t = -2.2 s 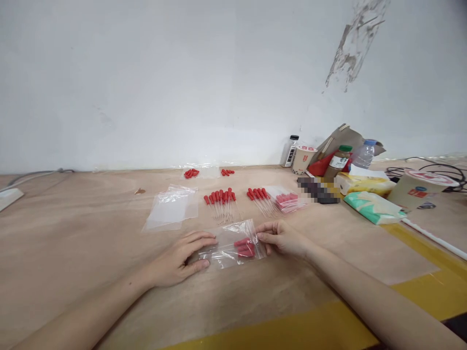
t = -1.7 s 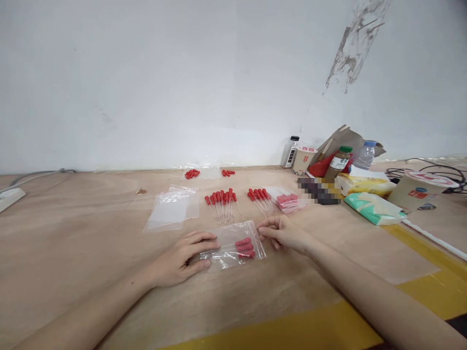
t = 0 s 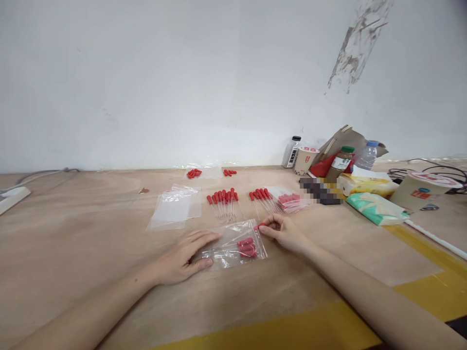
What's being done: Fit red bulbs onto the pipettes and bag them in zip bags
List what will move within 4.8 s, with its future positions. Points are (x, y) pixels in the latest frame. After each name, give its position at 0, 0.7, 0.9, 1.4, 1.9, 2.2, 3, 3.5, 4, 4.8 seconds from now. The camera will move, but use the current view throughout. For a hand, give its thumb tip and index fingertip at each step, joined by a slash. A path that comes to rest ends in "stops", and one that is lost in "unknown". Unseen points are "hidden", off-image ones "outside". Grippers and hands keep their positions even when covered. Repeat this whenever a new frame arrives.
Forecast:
clear zip bag: (233, 244) (233, 244) (232, 244) (232, 244) (232, 244) (232, 243) (234, 243) (243, 232) (232, 206) hidden
pipette with red bulb: (250, 231) (236, 238) (236, 238) (236, 238) (236, 238) hidden hidden hidden hidden hidden
pipette with red bulb: hidden hidden (259, 201) (266, 201) (263, 216) (248, 233) (236, 233) hidden hidden hidden
left hand: (211, 261)/(222, 237) (212, 260)/(224, 244) (212, 261)/(224, 244) (211, 261)/(223, 245) (212, 261)/(223, 243) (211, 261)/(222, 237) (212, 260)/(224, 242) (207, 245)/(216, 234) (173, 216)/(173, 213) (192, 231)/(201, 232)
right hand: (258, 227)/(264, 227) (260, 221)/(258, 221) (258, 207)/(256, 201) (262, 202)/(261, 187) (263, 212)/(270, 207) (257, 231)/(257, 227) (251, 218)/(250, 218) (258, 214)/(264, 217) (250, 199)/(255, 203) (209, 224)/(211, 225)

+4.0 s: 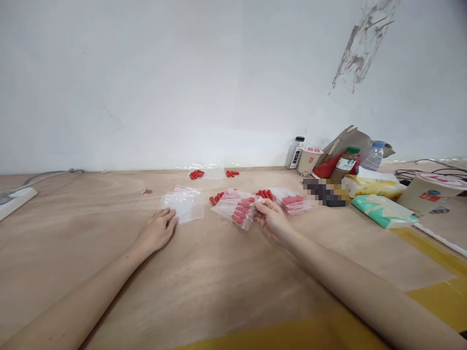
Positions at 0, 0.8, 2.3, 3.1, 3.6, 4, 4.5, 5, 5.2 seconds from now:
clear zip bag: (236, 208) hidden (185, 211) stops
clear zip bag: hidden (211, 232) (234, 246) stops
pipette with red bulb: hidden hidden (259, 203) (268, 221) (256, 240) (256, 243) (252, 244) (246, 249) (241, 251)
left hand: (176, 217)/(176, 214) (195, 233)/(205, 234) (214, 262)/(228, 252) (211, 264)/(226, 242) (212, 269)/(225, 241) (213, 272)/(225, 241) (212, 271)/(225, 245) (214, 265)/(226, 250) (213, 265)/(225, 250)
right hand: (254, 201)/(258, 205) (212, 225)/(214, 227) (255, 204)/(255, 203) (268, 214)/(275, 211) (264, 244)/(263, 235) (262, 249)/(266, 242) (260, 245)/(261, 238) (258, 243)/(258, 249) (261, 227)/(262, 228)

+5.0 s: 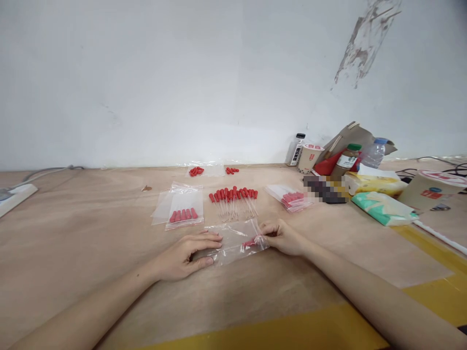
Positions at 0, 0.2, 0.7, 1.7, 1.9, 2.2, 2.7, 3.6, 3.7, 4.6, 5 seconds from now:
pipette with red bulb: hidden hidden (249, 197) (271, 215) (270, 223) (261, 227) (246, 241) (239, 245) stops
pipette with red bulb: hidden hidden hidden (255, 201) (255, 201) (255, 201) (255, 201) (255, 201) (256, 201) (268, 223) (255, 230)
left hand: (212, 261)/(225, 247) (212, 261)/(224, 246) (212, 262)/(225, 247) (212, 261)/(225, 248) (212, 262)/(225, 248) (212, 261)/(224, 239) (212, 261)/(223, 236) (210, 261)/(224, 250) (211, 262)/(224, 250) (211, 262)/(222, 247) (211, 261)/(223, 239)
right hand: (257, 240)/(257, 245) (260, 224)/(261, 224) (246, 197)/(250, 199) (269, 213)/(278, 202) (267, 218)/(273, 207) (270, 218)/(271, 215) (258, 241)/(256, 236) (254, 202)/(258, 193) (253, 203)/(256, 194) (268, 218)/(276, 208) (264, 223)/(263, 221)

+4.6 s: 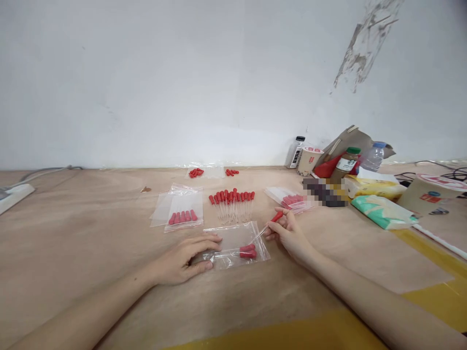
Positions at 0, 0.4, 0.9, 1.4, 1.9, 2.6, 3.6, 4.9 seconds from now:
pipette with red bulb: (268, 226) (255, 233) (241, 241) (238, 243) (238, 243) hidden hidden hidden
pipette with red bulb: (252, 202) (252, 202) (252, 202) (252, 202) (258, 200) (253, 230) (237, 237) hidden
pipette with red bulb: hidden hidden hidden hidden hidden hidden (248, 203) (255, 226)
left hand: (211, 265)/(222, 250) (211, 265)/(223, 242) (211, 264)/(223, 240) (211, 264)/(224, 243) (211, 266)/(225, 247) (211, 264)/(224, 240) (212, 265)/(224, 247) (211, 264)/(223, 243)
right hand: (268, 220)/(276, 210) (264, 225)/(263, 223) (257, 240)/(255, 238) (258, 206)/(260, 205) (256, 201)/(255, 199) (263, 223)/(260, 221) unknown

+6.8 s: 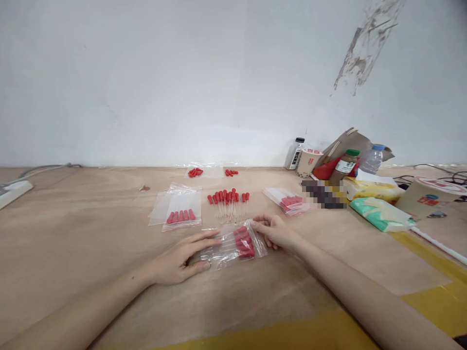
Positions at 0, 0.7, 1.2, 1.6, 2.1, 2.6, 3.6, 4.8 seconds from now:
clear zip bag: (233, 244) (269, 201) (274, 196) (276, 201) stops
clear zip bag: hidden (161, 203) (163, 203) (156, 197) (216, 243) (222, 250) (227, 243) (234, 246)
pipette with red bulb: hidden hidden (252, 202) (252, 202) (252, 202) (252, 203) (252, 228) (239, 248)
left hand: (208, 263)/(222, 240) (164, 205)/(163, 202) (164, 208)/(155, 208) (144, 195)/(141, 191) (199, 221)/(198, 213) (212, 272)/(226, 253) (213, 255)/(219, 232) (212, 257)/(220, 245)
right hand: (249, 223)/(252, 224) (284, 198)/(284, 199) (282, 198)/(288, 204) (275, 209)/(285, 205) (263, 205)/(261, 205) (250, 201)/(250, 193) (259, 226)/(260, 222) (259, 228)/(258, 230)

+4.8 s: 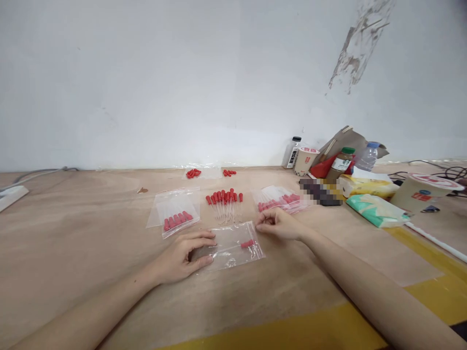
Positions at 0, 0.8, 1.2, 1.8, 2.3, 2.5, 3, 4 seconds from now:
pipette with red bulb: (241, 203) (264, 199) (272, 212) (245, 240) (235, 244) stops
pipette with red bulb: hidden hidden hidden hidden hidden (235, 204) (236, 204) (261, 219)
right hand: (257, 228)/(256, 230) (263, 192)/(263, 181) (275, 207)/(282, 199) (260, 237)/(262, 233) (253, 242)/(247, 243) (256, 226)/(256, 226) (236, 203)/(237, 200) (264, 213)/(269, 210)

